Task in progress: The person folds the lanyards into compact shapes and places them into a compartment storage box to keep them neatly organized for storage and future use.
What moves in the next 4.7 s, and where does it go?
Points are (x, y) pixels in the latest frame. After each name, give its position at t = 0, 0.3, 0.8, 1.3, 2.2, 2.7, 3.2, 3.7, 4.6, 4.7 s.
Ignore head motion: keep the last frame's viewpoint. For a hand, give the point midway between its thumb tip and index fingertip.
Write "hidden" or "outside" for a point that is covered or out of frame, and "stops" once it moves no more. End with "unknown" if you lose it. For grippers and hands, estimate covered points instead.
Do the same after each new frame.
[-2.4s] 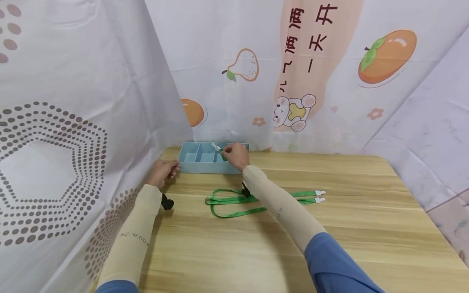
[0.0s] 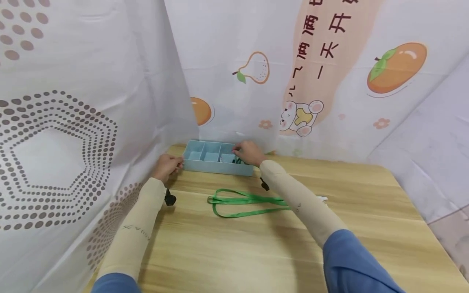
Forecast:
green lanyard with white clip: (260, 211) (260, 211) (260, 211) (260, 211) (276, 207) (278, 208) (299, 216) (293, 218) (284, 212) (285, 213)
left hand: (179, 160) (180, 160) (192, 166) (205, 177) (227, 194) (235, 192) (279, 184) (292, 169) (283, 143) (284, 141)
right hand: (230, 153) (253, 158) (287, 182) (307, 195) (319, 208) (318, 201) (304, 177) (287, 162) (280, 160) (279, 161)

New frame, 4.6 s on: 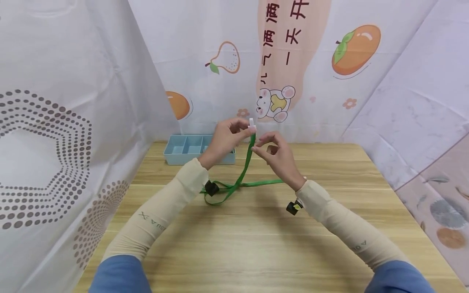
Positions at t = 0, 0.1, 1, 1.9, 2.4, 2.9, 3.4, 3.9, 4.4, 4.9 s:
green lanyard with white clip: (239, 181) (239, 181) (235, 150) (229, 142) (231, 133) (231, 133) (233, 132) (238, 127) (231, 130) (227, 136)
left hand: (253, 128) (254, 126) (234, 82) (217, 76) (201, 69) (188, 68) (181, 67) (180, 68) (175, 67) (174, 71)
right hand: (253, 145) (252, 145) (235, 205) (258, 182) (261, 194) (270, 195) (278, 188) (290, 174) (283, 183) (271, 191)

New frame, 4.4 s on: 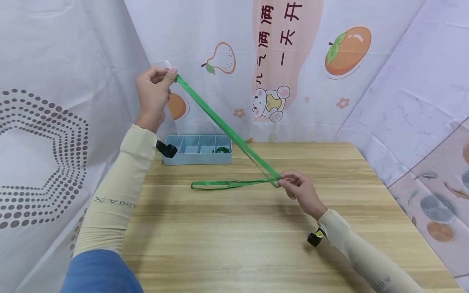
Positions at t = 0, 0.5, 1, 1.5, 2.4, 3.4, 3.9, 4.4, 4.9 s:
green lanyard with white clip: (227, 129) (223, 135) (226, 131) (226, 138) (232, 132) (235, 138) (244, 139) (250, 140) (237, 139)
left hand: (172, 68) (171, 71) (169, 74) (168, 76) (171, 80) (182, 87) (191, 92) (197, 100) (178, 90)
right hand: (279, 181) (267, 189) (278, 178) (279, 188) (290, 172) (285, 174) (298, 167) (296, 173) (292, 187)

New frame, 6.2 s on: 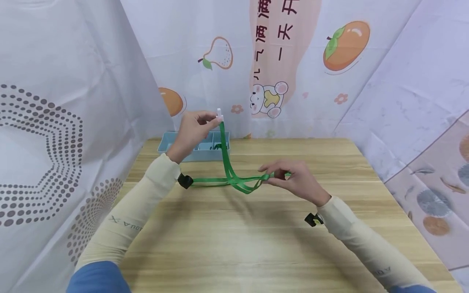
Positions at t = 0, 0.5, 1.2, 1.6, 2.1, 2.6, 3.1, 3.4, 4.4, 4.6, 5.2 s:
green lanyard with white clip: (230, 172) (231, 168) (226, 167) (222, 172) (224, 179) (242, 166) (247, 167) (248, 165) (254, 160) stops
left hand: (219, 119) (219, 113) (198, 102) (193, 106) (218, 117) (242, 134) (249, 142) (249, 143) (246, 189) (244, 179) (250, 191)
right hand: (264, 184) (254, 187) (250, 225) (246, 238) (245, 190) (246, 156) (251, 148) (251, 149) (261, 135) (262, 133) (263, 132)

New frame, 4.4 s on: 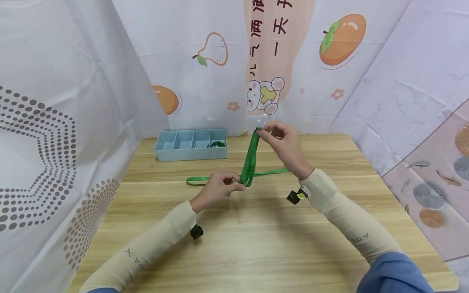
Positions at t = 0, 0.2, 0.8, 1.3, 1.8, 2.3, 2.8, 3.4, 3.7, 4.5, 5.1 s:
green lanyard with white clip: (251, 158) (252, 159) (253, 156) (258, 152) (260, 152) (259, 148) (257, 146) (251, 146) (245, 158) (241, 172) (248, 174)
left hand: (243, 187) (242, 177) (248, 188) (245, 188) (247, 188) (240, 180) (232, 169) (225, 159) (222, 154) (234, 155) (244, 164)
right hand: (258, 132) (259, 130) (260, 129) (270, 121) (274, 122) (278, 121) (280, 120) (272, 128) (261, 155) (245, 179) (247, 165)

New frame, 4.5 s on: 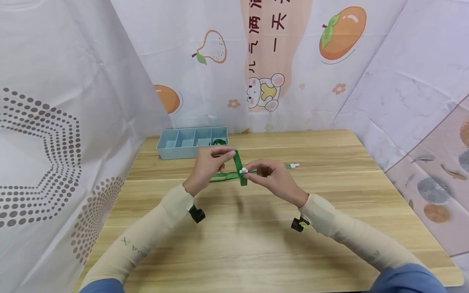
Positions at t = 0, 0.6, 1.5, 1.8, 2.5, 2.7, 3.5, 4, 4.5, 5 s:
green lanyard with white clip: (240, 168) (247, 170) (246, 168) (245, 170) (247, 161) (246, 160) (240, 168) (238, 172) stops
left hand: (233, 151) (242, 161) (242, 160) (244, 163) (239, 169) (240, 170) (238, 165) (239, 159) (235, 163) (233, 163)
right hand: (244, 175) (246, 162) (246, 158) (245, 159) (247, 155) (245, 159) (237, 185) (239, 189) (244, 186) (245, 186)

